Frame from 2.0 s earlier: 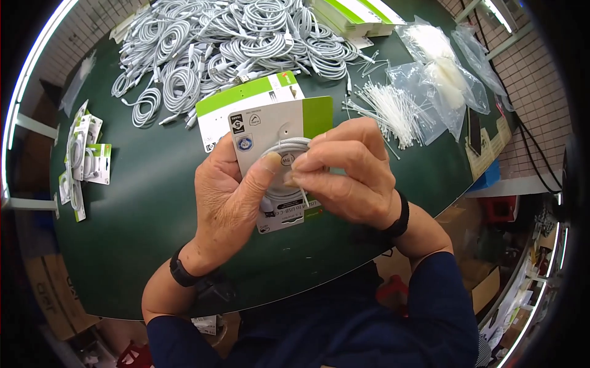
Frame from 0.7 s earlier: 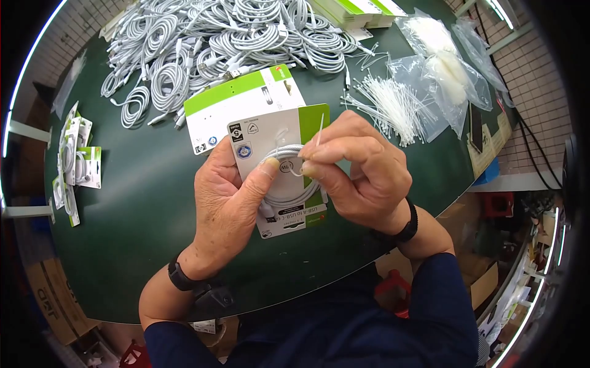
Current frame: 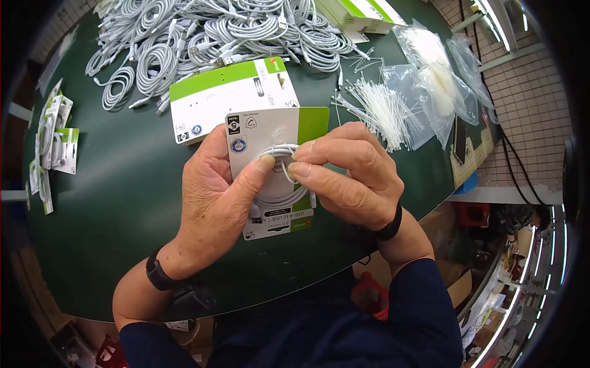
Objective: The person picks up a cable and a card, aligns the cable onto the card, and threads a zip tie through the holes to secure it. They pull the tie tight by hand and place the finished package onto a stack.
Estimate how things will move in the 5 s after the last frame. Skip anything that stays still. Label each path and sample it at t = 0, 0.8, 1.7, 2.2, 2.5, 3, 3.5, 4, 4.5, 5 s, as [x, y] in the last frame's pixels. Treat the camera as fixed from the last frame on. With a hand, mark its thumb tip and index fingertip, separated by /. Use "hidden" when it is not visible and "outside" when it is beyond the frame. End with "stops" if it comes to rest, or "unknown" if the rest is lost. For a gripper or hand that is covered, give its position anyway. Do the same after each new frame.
green and white packaging card: [275, 172] [277, 173] [276, 176] [278, 176] [279, 177] [277, 170] [277, 167] [291, 187] [288, 192] [301, 188]
coiled white USB cable: [279, 176] [281, 179] [279, 182] [280, 182] [281, 182] [275, 184] [279, 185] [298, 202] [293, 209] [300, 209]
right hand: [296, 172]/[293, 171] [295, 165]/[296, 158] [299, 171]/[295, 165] [296, 168]/[298, 162] [296, 162]/[295, 159] [294, 167]/[289, 165] [299, 164]/[290, 152] [315, 140]/[314, 137] [305, 158]/[316, 156] [300, 133]/[313, 139]

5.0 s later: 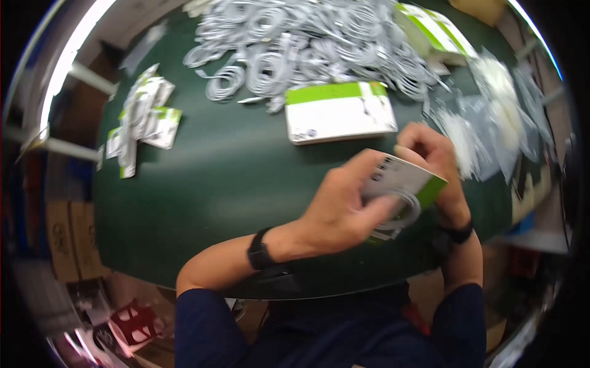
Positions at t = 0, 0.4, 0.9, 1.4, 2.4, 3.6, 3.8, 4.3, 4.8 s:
green and white packaging card: [398, 191] [372, 197] [357, 173] [366, 156] [368, 158] [372, 169] [311, 142] [163, 102] [163, 102]
coiled white USB cable: [395, 208] [373, 209] [363, 176] [370, 155] [370, 154] [376, 167] [309, 135] [156, 102] [156, 102]
left hand: [394, 201]/[392, 174] [396, 196]/[387, 171] [372, 149]/[362, 128] [366, 147]/[353, 103] [388, 183]/[389, 174] [368, 206]/[367, 174] [306, 174]/[302, 143] [186, 109]/[191, 106] [233, 93]/[223, 85]
right hand: [397, 150]/[407, 157] [397, 147]/[403, 151] [410, 138]/[403, 126] [396, 150]/[388, 141] [396, 148]/[387, 138] [405, 160]/[387, 137] [409, 155]/[390, 131] [374, 175]/[361, 165] [370, 179]/[361, 174]

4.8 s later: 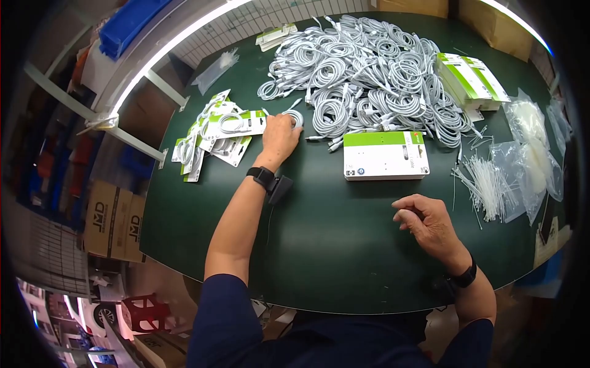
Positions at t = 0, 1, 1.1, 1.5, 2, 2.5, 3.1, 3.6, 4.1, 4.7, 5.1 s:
coiled white USB cable: [291, 121] [402, 165] [411, 175] [411, 221] [443, 163] [411, 185] [399, 180] [398, 200] [398, 214] [399, 211] [407, 193]
left hand: [298, 128]/[290, 120] [390, 149]/[395, 172] [411, 176]/[402, 186] [403, 216]/[416, 218] [395, 175]/[399, 151] [390, 172]/[409, 179] [373, 154]/[399, 153] [390, 166]/[410, 180] [395, 217]/[407, 199] [391, 208]/[402, 189] [407, 188]/[413, 145]
right hand: [402, 211]/[395, 206] [429, 200]/[406, 211] [436, 192]/[410, 205] [431, 192]/[410, 196] [463, 169]/[440, 174] [436, 181]/[411, 193] [436, 177]/[410, 175] [417, 194]/[398, 204] [401, 229]/[403, 240] [409, 215]/[409, 234] [416, 201]/[412, 218]

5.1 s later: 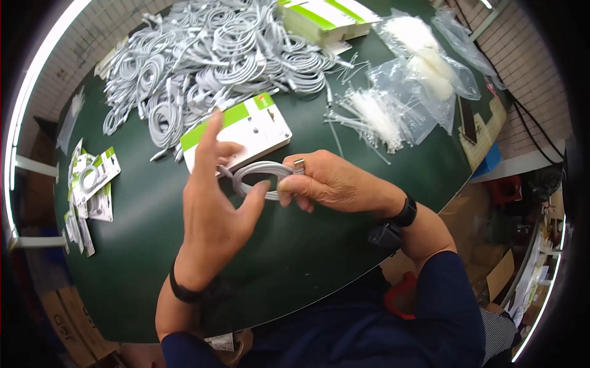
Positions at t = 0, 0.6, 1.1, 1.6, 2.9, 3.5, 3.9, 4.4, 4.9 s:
coiled white USB cable: [264, 179] [274, 168] [265, 165] [254, 164] [301, 107] [303, 103] [306, 97] [266, 157] [265, 154]
green and white packaging card: [237, 133] [237, 133] [237, 133] [237, 133] [237, 133] [243, 133] [237, 121] [281, 203] [253, 210]
left hand: [256, 178]/[234, 124] [299, 209]/[298, 163] [281, 198]/[284, 186] [275, 205]/[281, 194] [249, 168]/[235, 125] [238, 172]/[222, 115] [222, 151]/[215, 123] [263, 217]/[262, 209] [260, 243]/[255, 234]
right hand: [278, 186]/[286, 203] [290, 167]/[279, 158] [297, 190]/[273, 141] [283, 196]/[263, 172] [314, 153]/[315, 135] [314, 142]/[315, 125] [315, 137]/[317, 121] [282, 187]/[280, 176] [277, 185]/[273, 176]

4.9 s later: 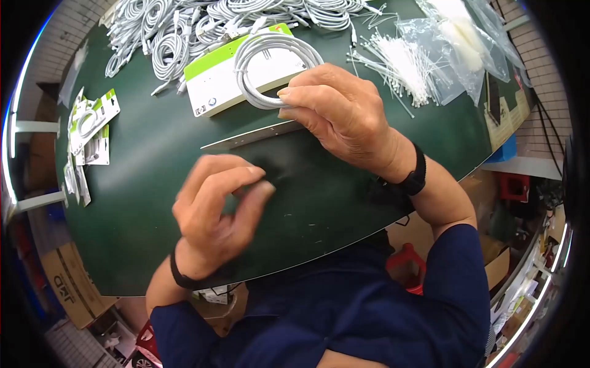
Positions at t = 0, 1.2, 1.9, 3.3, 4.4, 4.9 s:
coiled white USB cable: [278, 71] [270, 125] [269, 145] [252, 130] [214, 82] [344, 219]
green and white packaging card: [258, 135] [268, 142] [271, 160] [262, 138] [233, 84] [321, 194]
left hand: [263, 178]/[258, 164] [263, 164]/[278, 144] [262, 140]/[265, 136] [244, 131]/[241, 116] [209, 91]/[207, 81] [299, 193]/[315, 169]
right hand: [289, 111]/[286, 94] [290, 163]/[280, 151] [286, 181]/[278, 165] [310, 131]/[309, 106] [357, 72]/[361, 67] [326, 55]/[324, 55]

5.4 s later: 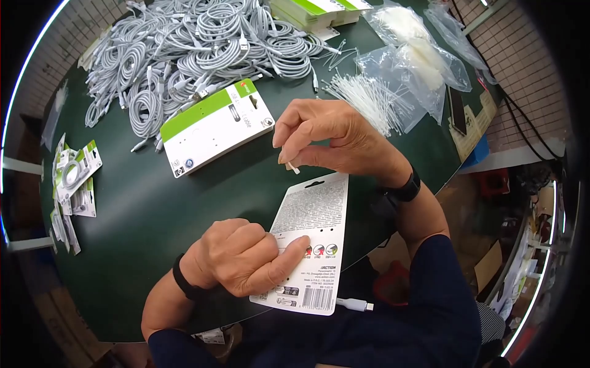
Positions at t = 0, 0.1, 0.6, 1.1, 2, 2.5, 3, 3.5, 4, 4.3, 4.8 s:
coiled white USB cable: [350, 304] [352, 304] [356, 314] [352, 310] [361, 300] [238, 182] [202, 125] [218, 132] [229, 137] [224, 137] [234, 138]
green and white packaging card: [306, 246] [306, 247] [309, 257] [306, 258] [308, 259] [241, 162] [224, 123] [226, 131] [234, 141] [230, 142] [239, 141]
white zip tie: [291, 166] [290, 172] [337, 192] [324, 218] [295, 219] [252, 220] [233, 178] [241, 186] [253, 189] [250, 187] [257, 190]
left hand: [279, 256]/[300, 238] [281, 259]/[300, 242] [285, 259]/[306, 246] [285, 256]/[306, 245] [291, 250]/[304, 234] [228, 187]/[219, 168] [198, 129]/[200, 123] [213, 134]/[211, 127] [225, 138]/[217, 129] [224, 140]/[216, 131] [234, 142]/[224, 129]
right hand: [291, 160]/[289, 161] [292, 168]/[290, 168] [303, 204]/[309, 199] [295, 228]/[298, 218] [296, 234]/[293, 226] [317, 129]/[328, 106] [265, 187]/[260, 179] [270, 161]/[266, 152] [267, 169]/[248, 165] [265, 168]/[252, 164] [275, 172]/[258, 171]

